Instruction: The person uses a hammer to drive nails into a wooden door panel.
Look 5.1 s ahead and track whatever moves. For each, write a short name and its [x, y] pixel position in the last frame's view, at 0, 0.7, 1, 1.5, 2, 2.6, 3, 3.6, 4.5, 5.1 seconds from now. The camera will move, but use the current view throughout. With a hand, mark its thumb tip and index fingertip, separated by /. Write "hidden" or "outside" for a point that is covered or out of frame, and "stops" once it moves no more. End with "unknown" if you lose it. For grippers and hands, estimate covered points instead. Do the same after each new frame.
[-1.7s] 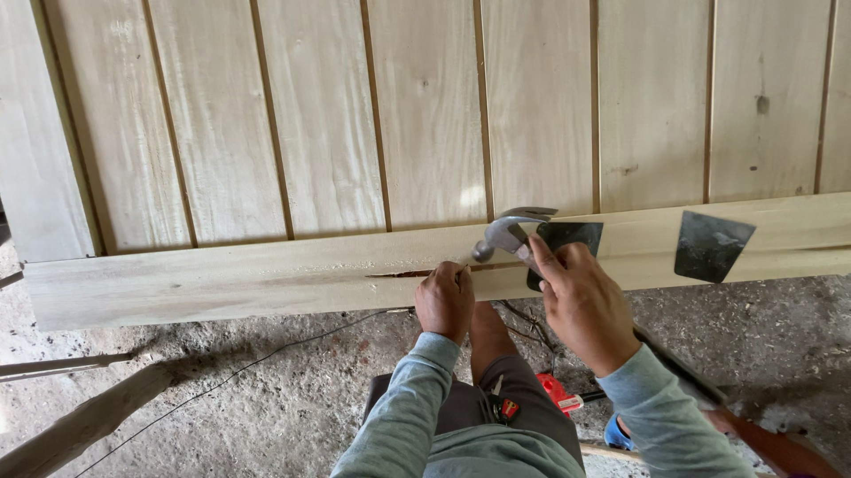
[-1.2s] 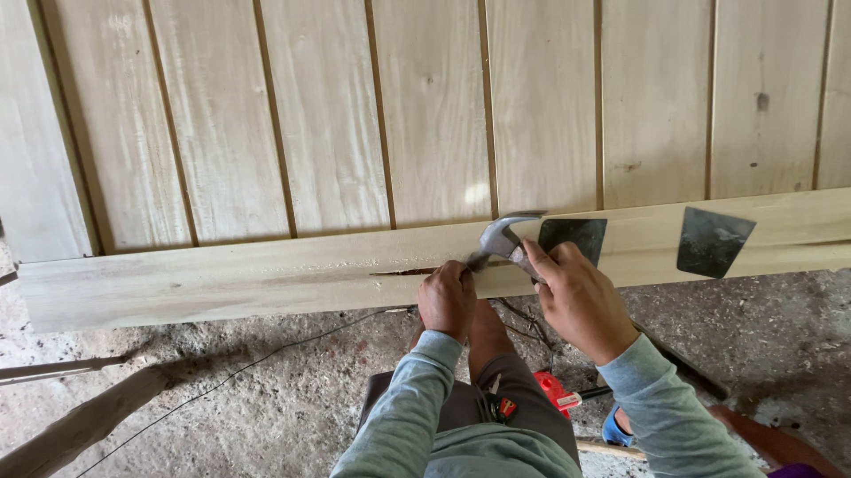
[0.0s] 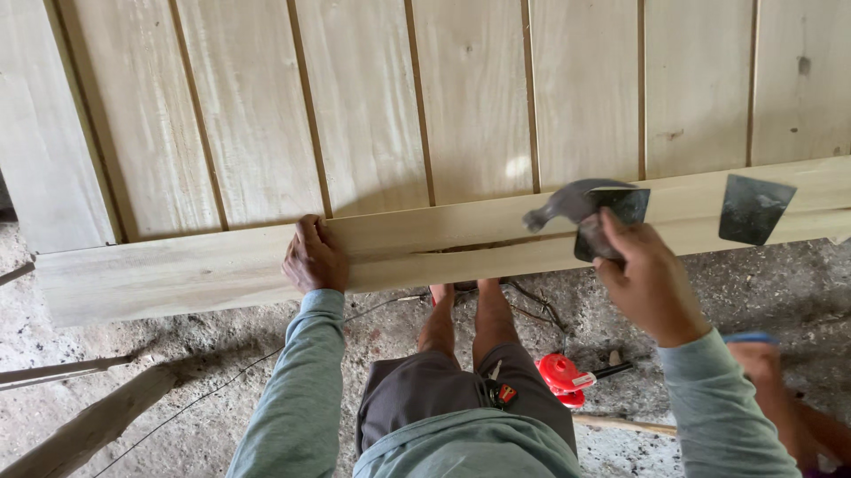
claw hammer with dark handle: [589, 215] [543, 288] [539, 285] [540, 281] [551, 294] [526, 282] [579, 319] [585, 469] [750, 457] outside
left hand: [321, 219]/[319, 220] [322, 219]/[320, 222] [321, 219]/[320, 223] [316, 221]/[316, 224] [316, 223]/[315, 227] [317, 220]/[316, 224] [313, 220]/[312, 224] [543, 383]/[589, 354] [622, 362]/[623, 358] [777, 324]/[762, 324]
right hand: [597, 262]/[603, 212] [515, 287]/[512, 285] [516, 284]/[514, 283] [519, 284]/[518, 283] [519, 285]/[518, 284] [516, 284]/[524, 268] [546, 318]/[547, 314] [570, 457]/[582, 446] [714, 452]/[715, 434] outside

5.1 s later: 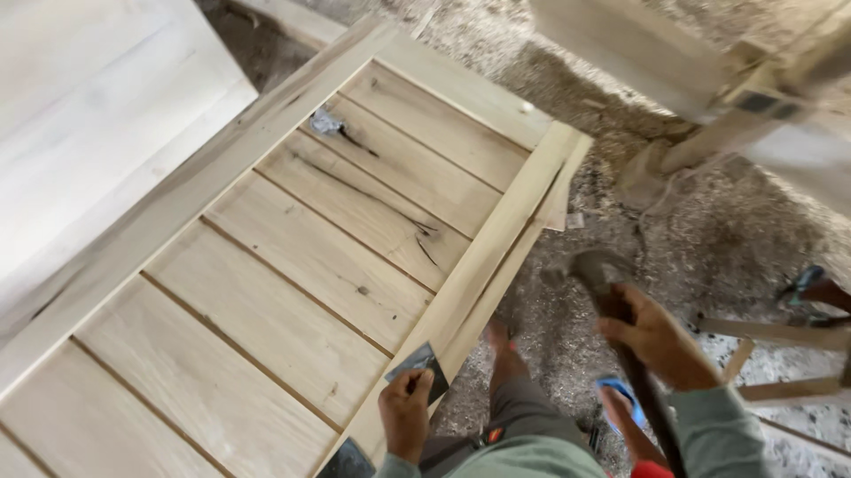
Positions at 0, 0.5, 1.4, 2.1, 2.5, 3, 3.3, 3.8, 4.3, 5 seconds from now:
claw hammer with dark handle: [605, 295] [579, 210] [494, 197] [494, 192] [496, 188] [488, 195] [488, 197] [489, 207] [489, 214] [540, 169]
left hand: [428, 372]/[428, 375] [477, 248]/[475, 254] [490, 240]/[487, 246] [490, 240]/[487, 243] [482, 243]/[479, 244] [425, 268]/[424, 273] stops
right hand: [600, 323]/[597, 302] [587, 226]/[583, 211] [528, 206]/[500, 185] [525, 202]/[497, 182] [528, 202]/[501, 178] [521, 209]/[494, 187] [522, 208]/[495, 187] [521, 211]/[495, 199] [520, 215]/[494, 205] [544, 186]/[536, 182]

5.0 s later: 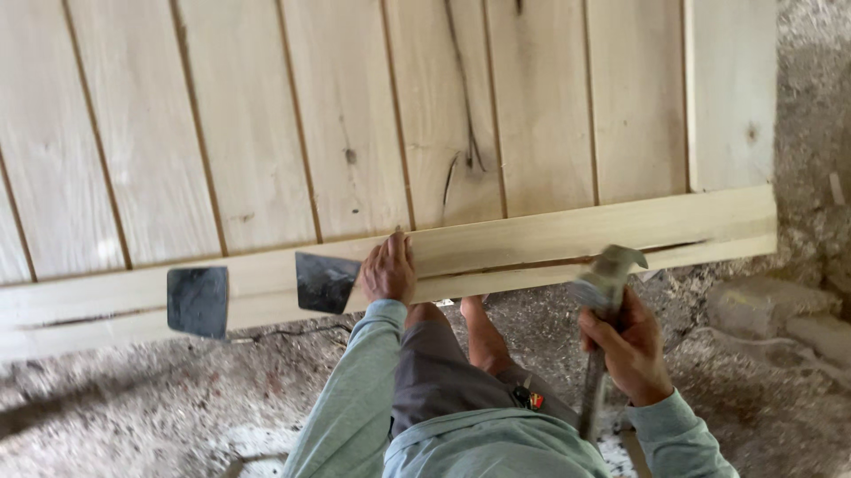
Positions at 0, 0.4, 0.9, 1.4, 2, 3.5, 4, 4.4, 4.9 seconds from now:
claw hammer with dark handle: [602, 295] [554, 318] [507, 312] [500, 304] [509, 310] [594, 360] [678, 287] [623, 267] [624, 250]
left hand: [408, 240]/[401, 239] [412, 248]/[409, 247] [417, 244]/[413, 245] [411, 253]/[410, 248] [405, 259]/[408, 251] [553, 372]/[547, 369] [541, 273]/[536, 271] stops
right hand: [582, 316]/[582, 300] [535, 319]/[523, 322] [489, 307]/[489, 303] [486, 306]/[487, 303] [490, 307]/[491, 304] [560, 371]/[562, 374] [674, 337]/[690, 283] [635, 304]/[650, 257] [632, 291]/[642, 249]

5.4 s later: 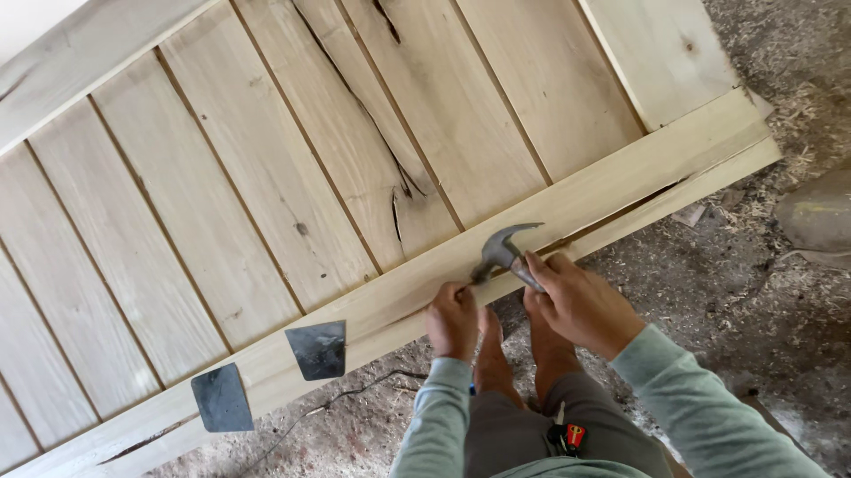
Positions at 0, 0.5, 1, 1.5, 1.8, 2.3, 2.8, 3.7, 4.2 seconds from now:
claw hammer with dark handle: [512, 260] [479, 265] [487, 249] [518, 252] [529, 320] [484, 340] [482, 337] [510, 336] [510, 398]
left hand: [464, 284]/[464, 287] [375, 284]/[372, 285] [374, 285]/[371, 286] [372, 286]/[369, 288] [369, 288]/[366, 290] [367, 287]/[362, 288] [368, 287]/[364, 289] [371, 287]/[368, 290] [458, 346]/[489, 332]
right hand: [529, 290]/[525, 251] [515, 295]/[494, 256] [522, 286]/[502, 245] [528, 292]/[535, 256] [508, 334]/[502, 316] [467, 334]/[478, 327] [470, 331]/[480, 329] [485, 333]/[494, 332] [489, 392]/[491, 370]

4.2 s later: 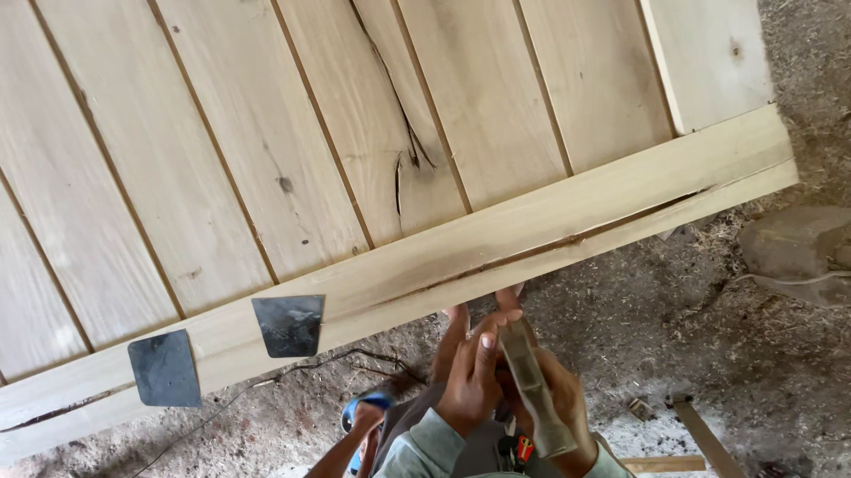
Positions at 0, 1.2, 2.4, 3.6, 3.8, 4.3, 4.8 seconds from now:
claw hammer with dark handle: [532, 388] [595, 250] [546, 204] [527, 234] [555, 207] [552, 309] [518, 300]
left hand: [485, 331]/[512, 317] [497, 265]/[494, 269] [496, 257]/[493, 263] [380, 242]/[376, 244] stops
right hand: [508, 379]/[513, 357] [595, 296]/[599, 266] [578, 236]/[556, 194] [569, 249]/[550, 208] [579, 245]/[570, 200] [522, 304]/[520, 308] [502, 293]/[505, 288]

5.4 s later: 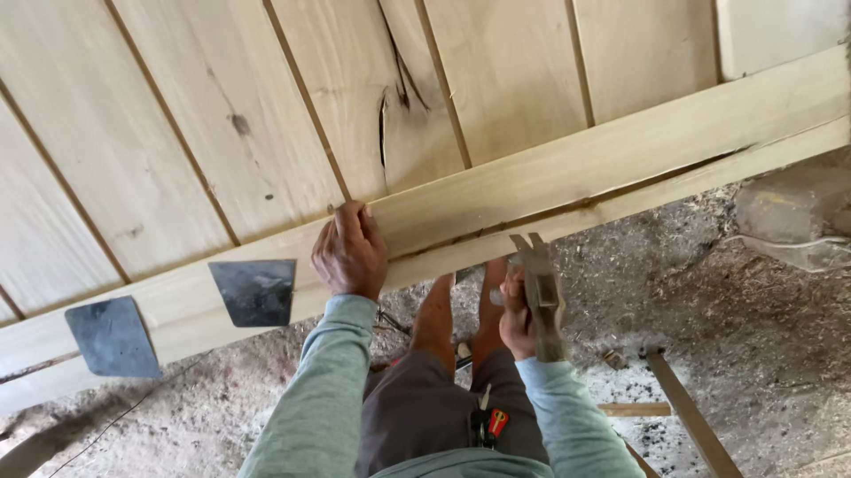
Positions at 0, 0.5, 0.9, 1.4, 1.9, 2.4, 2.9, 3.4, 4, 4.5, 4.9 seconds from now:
claw hammer with dark handle: [541, 297] [570, 334] [543, 418] [633, 390] [633, 231] [622, 192] [577, 193] [598, 165] [556, 174] [569, 177] [616, 197]
left hand: [366, 212]/[361, 213] [383, 236]/[383, 238] [475, 362]/[516, 340] [538, 382]/[533, 370] [529, 257]/[527, 263] [518, 238]/[515, 246] [515, 238]/[512, 245] [472, 244]/[471, 247] [371, 206]/[365, 210] stops
right hand: [513, 277]/[514, 275] [519, 317]/[520, 313] [504, 399]/[508, 375] [561, 369]/[573, 364] [621, 279]/[630, 225] [655, 236]/[644, 171] [612, 226]/[590, 174] [626, 211]/[607, 157] [599, 204]/[567, 161] [604, 213]/[576, 172] [611, 238]/[626, 206]

